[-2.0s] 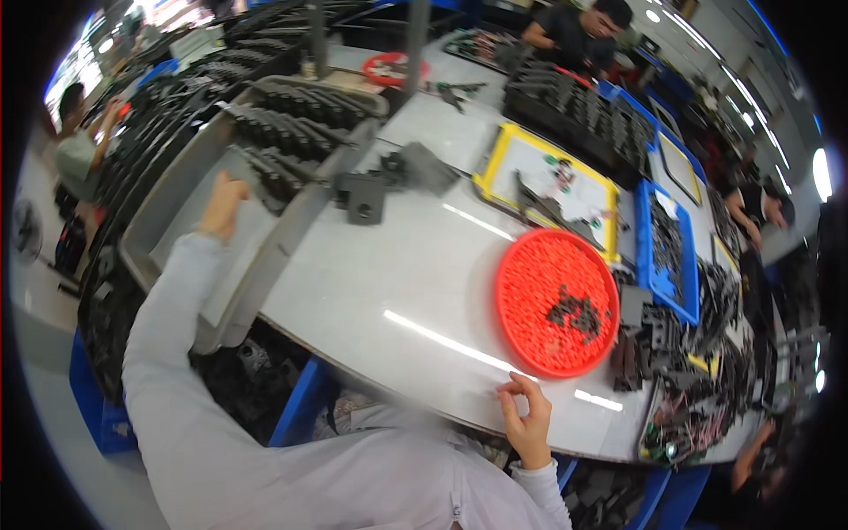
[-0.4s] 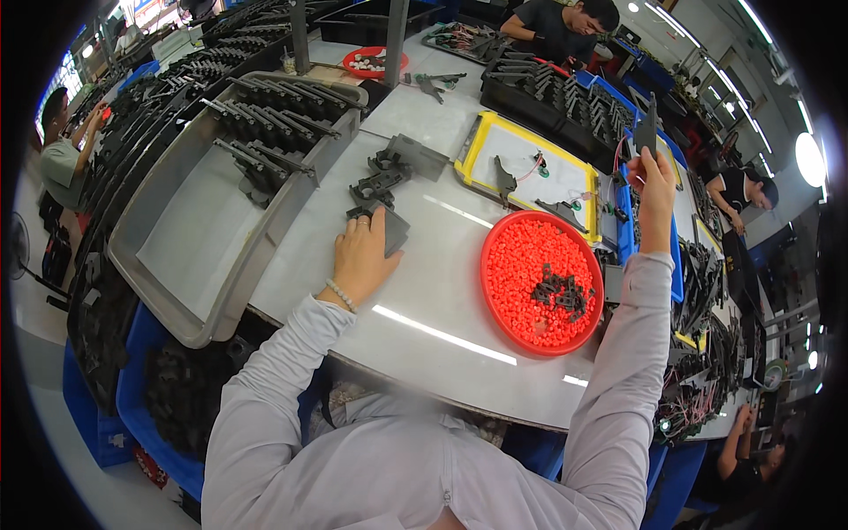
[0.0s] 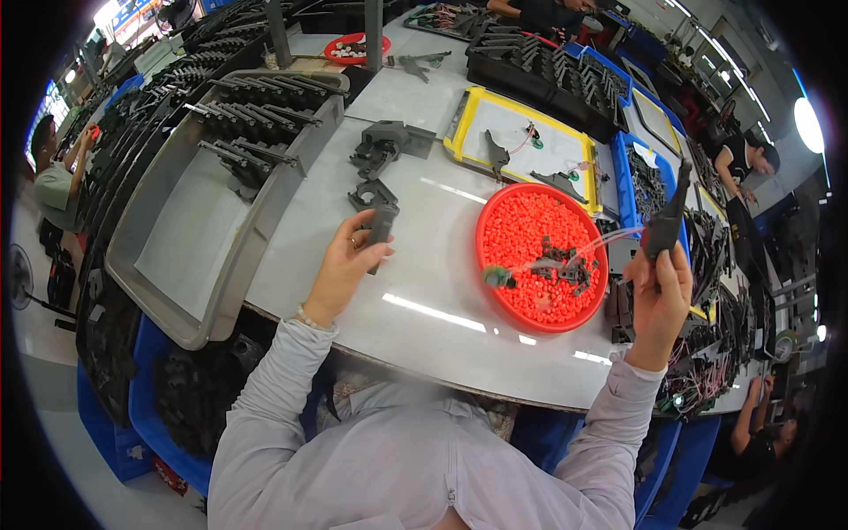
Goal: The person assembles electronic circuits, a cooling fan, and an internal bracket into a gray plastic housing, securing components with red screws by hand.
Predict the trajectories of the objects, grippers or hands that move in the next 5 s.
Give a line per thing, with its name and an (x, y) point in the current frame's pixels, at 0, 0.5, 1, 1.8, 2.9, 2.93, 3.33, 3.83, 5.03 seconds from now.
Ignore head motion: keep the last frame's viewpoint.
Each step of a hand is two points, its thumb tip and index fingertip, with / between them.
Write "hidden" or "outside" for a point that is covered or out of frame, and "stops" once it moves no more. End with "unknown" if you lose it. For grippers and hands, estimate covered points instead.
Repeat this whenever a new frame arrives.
gray plastic housing: (379, 232) (461, 303) (460, 285) (471, 295) (487, 323) (486, 325) (487, 338) (491, 336) (494, 341)
long gray bracket with wired electronics: (666, 223) (525, 290) (510, 280) (523, 302) (512, 316) (511, 318) (501, 333) (508, 332) (521, 332)
left hand: (379, 245)/(372, 214) (437, 275)/(494, 280) (464, 290)/(473, 258) (482, 340)/(480, 258) (486, 372)/(500, 307) (490, 372)/(500, 306) (494, 381)/(496, 312) (500, 384)/(504, 313) (509, 367)/(497, 320)
right hand: (664, 251)/(650, 235) (531, 313)/(524, 297) (510, 306)/(499, 295) (513, 323)/(520, 306) (513, 339)/(519, 323) (514, 343)/(520, 326) (506, 366)/(528, 361) (512, 362)/(533, 359) (503, 356)/(511, 333)

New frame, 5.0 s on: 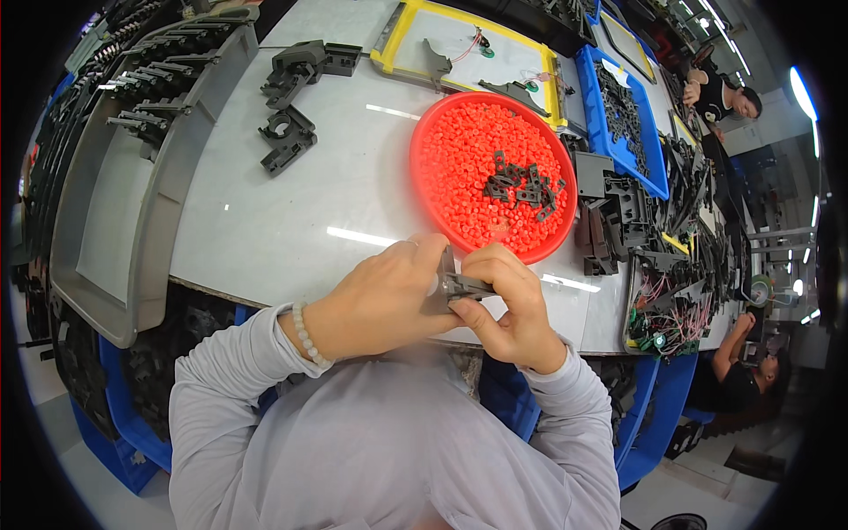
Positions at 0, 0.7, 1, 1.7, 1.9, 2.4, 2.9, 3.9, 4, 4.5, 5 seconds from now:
gray plastic housing: (441, 285) (427, 282) (376, 264) (384, 274) (377, 280) (364, 280) (364, 280) (364, 278) (366, 278) (379, 267) (397, 257)
long gray bracket with wired electronics: (464, 286) (444, 264) (386, 246) (378, 218) (368, 225) (358, 227) (357, 227) (357, 223) (361, 225) (376, 220) (406, 225)
small gray plate with red inserts: hidden hidden (543, 214) (517, 205) (496, 234) (488, 214) (492, 218) (481, 207) (482, 206) (472, 220) (450, 262)
left hand: (462, 318)/(442, 260) (454, 317)/(444, 252) (406, 321)/(412, 224) (379, 266)/(411, 226) (371, 273)/(401, 233) (366, 271)/(393, 235) (367, 270)/(392, 237) (368, 269)/(392, 232) (371, 268)/(395, 233) (393, 265)/(409, 223) (430, 267)/(430, 219)
right hand: (452, 306)/(458, 277) (488, 272)/(491, 254) (545, 220)/(548, 209) (527, 215)/(528, 210) (511, 235)/(517, 236) (484, 220)/(498, 230) (490, 223)/(490, 211) (487, 221)/(494, 206) (490, 220)/(497, 206) (485, 234)/(489, 218) (469, 272)/(469, 255)

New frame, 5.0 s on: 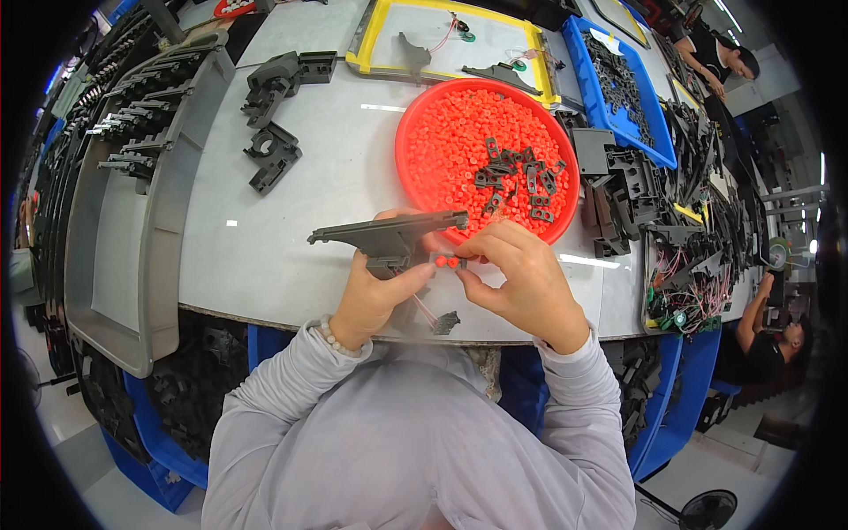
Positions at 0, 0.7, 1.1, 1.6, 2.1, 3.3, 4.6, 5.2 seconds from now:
gray plastic housing: (392, 262) (408, 248) (423, 226) (425, 210) (372, 215) (329, 223) stops
long gray bracket with wired electronics: (390, 233) (411, 226) (428, 202) (428, 168) (346, 153) (314, 172) stops
small gray plate with red inserts: (448, 262) (456, 246) (470, 228) (480, 205) (476, 200) (466, 255) stops
left hand: (427, 270)/(422, 220) (442, 257)/(433, 200) (458, 236)/(451, 179) (457, 213)/(453, 162) (380, 183)/(391, 159) (454, 269)/(463, 238) stops
right hand: (469, 270)/(466, 253) (470, 260)/(470, 241) (481, 240)/(482, 221) (491, 223)/(493, 203) (490, 214)/(490, 196) (483, 264)/(482, 246) (480, 258)/(482, 248) (474, 264)/(471, 257)

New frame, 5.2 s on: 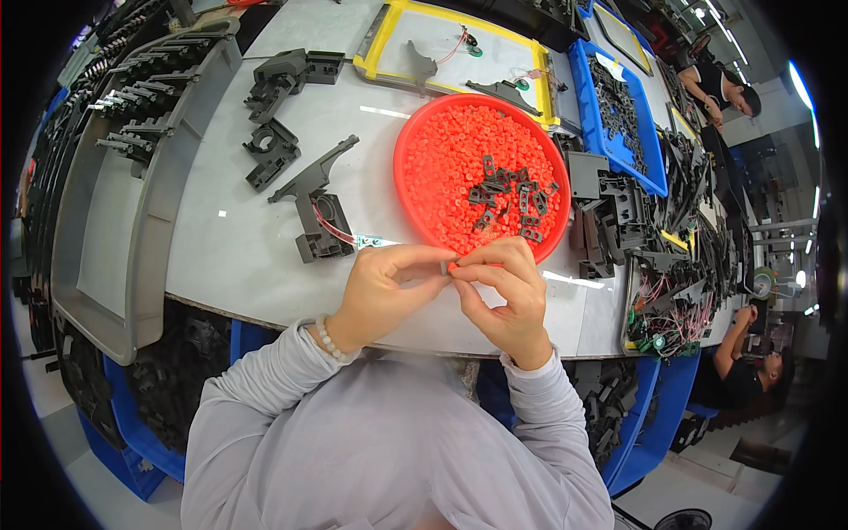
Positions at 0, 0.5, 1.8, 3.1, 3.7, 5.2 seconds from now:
gray plastic housing: (323, 227) (323, 227) (326, 225) (390, 249) (390, 251) (398, 270)
long gray bracket with wired electronics: (313, 174) (313, 174) (327, 172) (383, 262) (378, 269) (339, 238)
small gray plate with red inserts: (450, 268) (451, 271) (449, 265) hidden hidden (434, 301)
left hand: (440, 281)/(450, 254) (442, 284)/(451, 259) (328, 190)/(313, 223) (399, 280)/(391, 236) (398, 280)/(380, 227) (376, 260)/(420, 192)
right hand: (462, 278)/(461, 271) (464, 275)/(464, 268) (459, 278)/(451, 256) (440, 299)/(420, 275) (434, 299)/(416, 277) (405, 356)/(373, 350)

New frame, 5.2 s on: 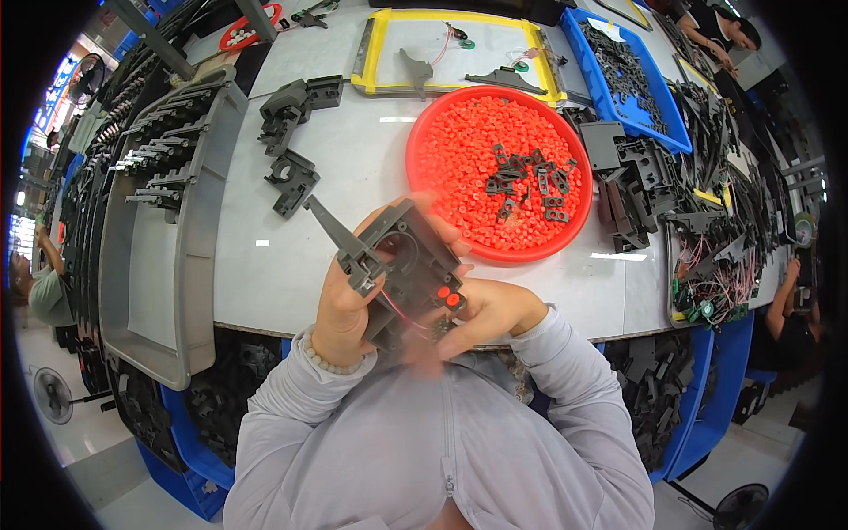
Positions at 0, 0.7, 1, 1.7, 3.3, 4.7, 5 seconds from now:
gray plastic housing: (408, 272) (376, 260) (371, 258) (389, 268) (389, 272) (405, 265) (408, 272)
long gray bracket with wired electronics: (350, 250) (361, 284) (355, 280) (369, 294) (361, 300) (373, 256) (385, 253)
small gray plate with red inserts: (449, 297) (412, 269) (409, 267) hidden (425, 276) hidden hidden
left hand: (378, 265)/(426, 194) (396, 281)/(379, 196) (394, 276)/(375, 197) (405, 292)/(392, 207) (402, 288)/(384, 208) (401, 274)/(402, 197) (408, 279)/(425, 211)
right hand: (436, 353)/(409, 351) (463, 289)/(451, 305) (464, 318)/(464, 294) (445, 290)/(455, 276) (437, 298)/(445, 265) (460, 307)/(450, 284) (438, 306)/(430, 282)

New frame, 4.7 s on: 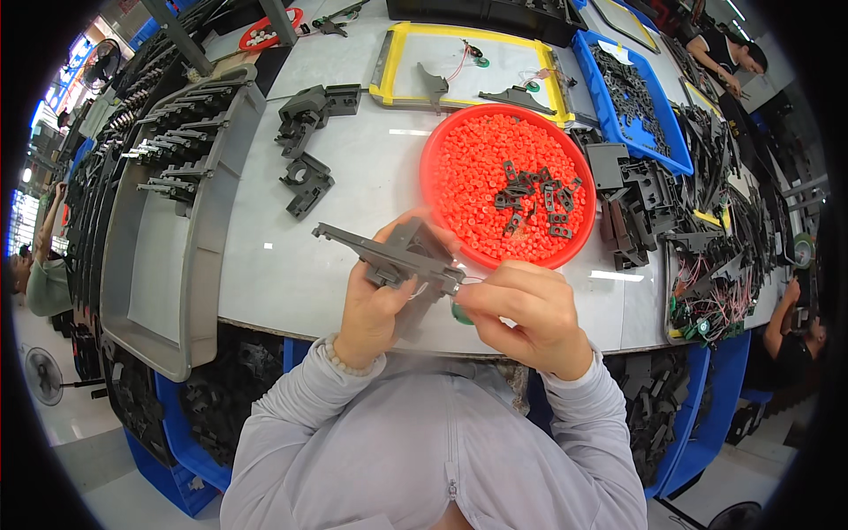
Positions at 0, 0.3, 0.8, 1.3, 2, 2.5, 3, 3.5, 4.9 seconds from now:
gray plastic housing: (419, 269) (421, 276) (425, 285) (404, 261) (415, 268) (416, 272) (415, 273) (417, 270) (410, 262)
long gray bracket with wired electronics: (388, 258) (400, 256) (400, 254) (347, 251) (371, 277) (379, 287) (371, 290) (377, 282) (374, 274)
left hand: (417, 276)/(418, 205) (422, 281)/(440, 219) (427, 273)/(447, 231) (399, 241)/(406, 201) (414, 254)/(413, 213) (417, 259)/(412, 216) (414, 263)/(409, 221) (421, 261)/(414, 217) (406, 251)/(401, 208)
right hand: (469, 311)/(462, 288) (449, 308)/(442, 285) (442, 269)/(441, 260) (498, 297)/(497, 288) (439, 311)/(441, 318) (438, 303)/(441, 314) (436, 311)/(421, 273) (464, 292)/(472, 247) (466, 288)/(463, 259)

